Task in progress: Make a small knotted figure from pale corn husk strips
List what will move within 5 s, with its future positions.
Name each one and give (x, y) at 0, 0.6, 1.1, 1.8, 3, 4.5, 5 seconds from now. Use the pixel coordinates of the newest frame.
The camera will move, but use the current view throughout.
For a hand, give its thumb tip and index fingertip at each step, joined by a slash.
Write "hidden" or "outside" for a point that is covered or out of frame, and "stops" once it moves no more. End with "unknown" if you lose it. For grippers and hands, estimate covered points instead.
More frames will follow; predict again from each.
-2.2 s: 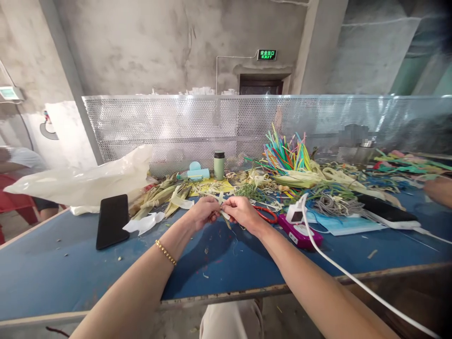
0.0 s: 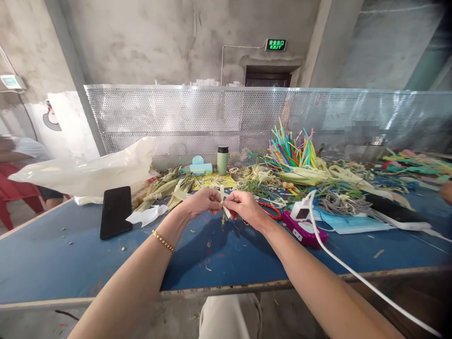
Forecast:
knotted pale corn husk strips: (223, 202) (224, 202) (224, 201) (225, 198) (227, 197) (230, 196) (232, 196)
left hand: (226, 208)/(221, 206) (227, 204)/(223, 202) (222, 202)/(220, 206) (226, 199)/(221, 204) (229, 198)/(227, 204) (230, 204)/(230, 206) (230, 201)/(229, 204)
right hand: (224, 203)/(227, 205) (225, 201)/(229, 204) (222, 202)/(228, 206) (224, 198)/(227, 202) (229, 194)/(231, 196) (233, 195)/(235, 195) (236, 190)/(238, 191)

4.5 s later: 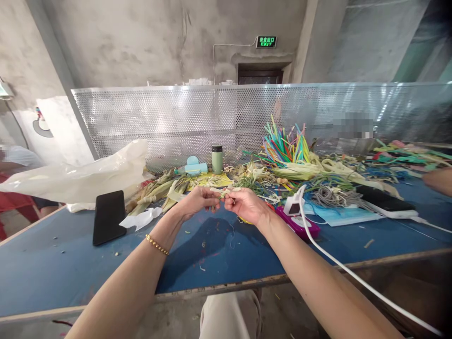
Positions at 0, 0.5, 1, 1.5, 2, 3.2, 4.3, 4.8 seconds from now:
left hand: (223, 203)/(223, 205) (223, 199)/(223, 203) (227, 201)/(223, 207) (224, 195)/(223, 194) (223, 196)/(218, 192) (227, 199)/(224, 199) (226, 196)/(222, 198) (220, 195)/(219, 202)

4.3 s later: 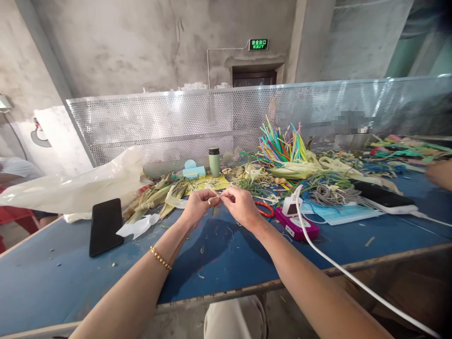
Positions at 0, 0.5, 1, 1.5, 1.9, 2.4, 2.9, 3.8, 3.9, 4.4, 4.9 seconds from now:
knotted pale corn husk strips: (218, 197) (215, 196) (219, 194) (223, 203) (225, 204) (220, 197) (218, 198) (225, 202) (224, 202) (228, 197) (222, 196)
left hand: (223, 200)/(219, 202) (217, 199)/(216, 205) (219, 198)/(217, 203) (226, 203)/(223, 208) (229, 208)/(225, 211) (221, 197)/(219, 196) (220, 199)/(217, 199) (227, 207)/(227, 207) (228, 208)/(225, 205) (225, 205)/(227, 205) (217, 201)/(217, 205)
right hand: (223, 197)/(222, 200) (223, 197)/(220, 200) (227, 191)/(228, 198) (222, 192)/(227, 201) (222, 193)/(230, 202) (220, 195)/(226, 205) (224, 194)/(226, 200) (221, 195)/(226, 200) (222, 196)/(227, 201) (227, 189)/(230, 195) (228, 203)/(222, 202)

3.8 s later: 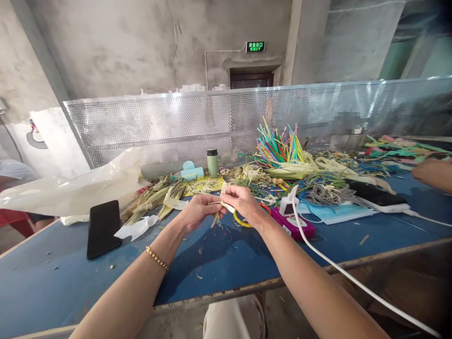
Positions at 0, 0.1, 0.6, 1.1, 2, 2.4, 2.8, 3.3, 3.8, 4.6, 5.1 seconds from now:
left hand: (225, 207)/(225, 208) (225, 208)/(223, 206) (223, 205)/(225, 205) (215, 202)/(215, 206) (212, 206)/(205, 208) (219, 202)/(219, 208) (223, 200)/(222, 207) (222, 198)/(222, 199) (224, 199)/(222, 203) (223, 200)/(220, 207) (223, 204)/(222, 207)
right hand: (219, 196)/(223, 200) (219, 196)/(225, 201) (224, 190)/(228, 196) (225, 204)/(220, 202) (217, 204)/(216, 206) (223, 194)/(225, 199) (226, 191)/(227, 194) (223, 189)/(222, 197) (220, 190)/(225, 198) (222, 193)/(227, 201) (221, 189)/(228, 200)

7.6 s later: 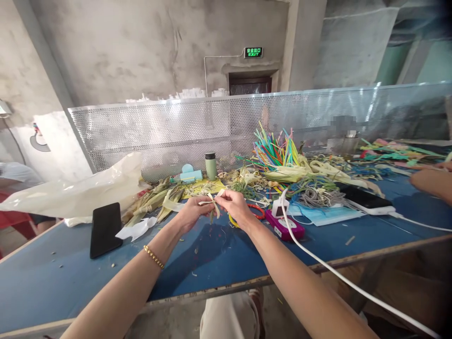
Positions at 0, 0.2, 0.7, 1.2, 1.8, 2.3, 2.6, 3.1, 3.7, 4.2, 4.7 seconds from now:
knotted pale corn husk strips: (214, 202) (209, 205) (202, 210) (202, 208) (199, 209) (204, 209) (204, 210) stops
left hand: (217, 206)/(218, 208) (212, 208)/(211, 212) (206, 215)/(207, 216) (203, 210)/(203, 215) (202, 210)/(200, 215) (208, 213)/(206, 218) (207, 211)/(206, 217) (207, 214)/(205, 214) (205, 211)/(204, 213) (204, 212)/(204, 215) (208, 217)/(206, 216)
right hand: (214, 198)/(219, 204) (209, 202)/(211, 205) (205, 206)/(209, 211) (206, 208)/(208, 210) (204, 210)/(208, 216) (205, 205)/(209, 209) stops

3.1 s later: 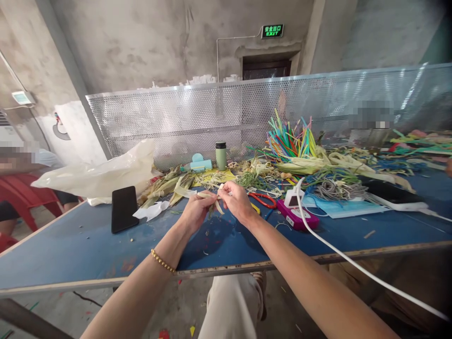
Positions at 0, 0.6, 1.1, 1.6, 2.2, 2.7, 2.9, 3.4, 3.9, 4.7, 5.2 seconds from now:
knotted pale corn husk strips: (216, 198) (214, 197) (214, 198) (215, 198) (223, 210) (210, 199) (208, 197) (210, 197) (210, 198) (207, 191) (210, 195)
left hand: (219, 200)/(217, 200) (217, 196)/(216, 199) (217, 198)/(216, 201) (220, 202)/(218, 202) (225, 212)/(224, 217) (216, 199)/(214, 205) (211, 196)/(211, 200) (214, 198)/(213, 200) (215, 195)/(215, 197) stops
right hand: (219, 191)/(223, 195) (217, 191)/(221, 196) (218, 191)/(222, 199) (218, 189)/(222, 196) (216, 194)/(214, 197) (218, 197)/(216, 199) (216, 198)/(213, 201) (216, 197)/(215, 202) (216, 197)/(215, 201) (210, 202)/(210, 208) (215, 194)/(217, 199)

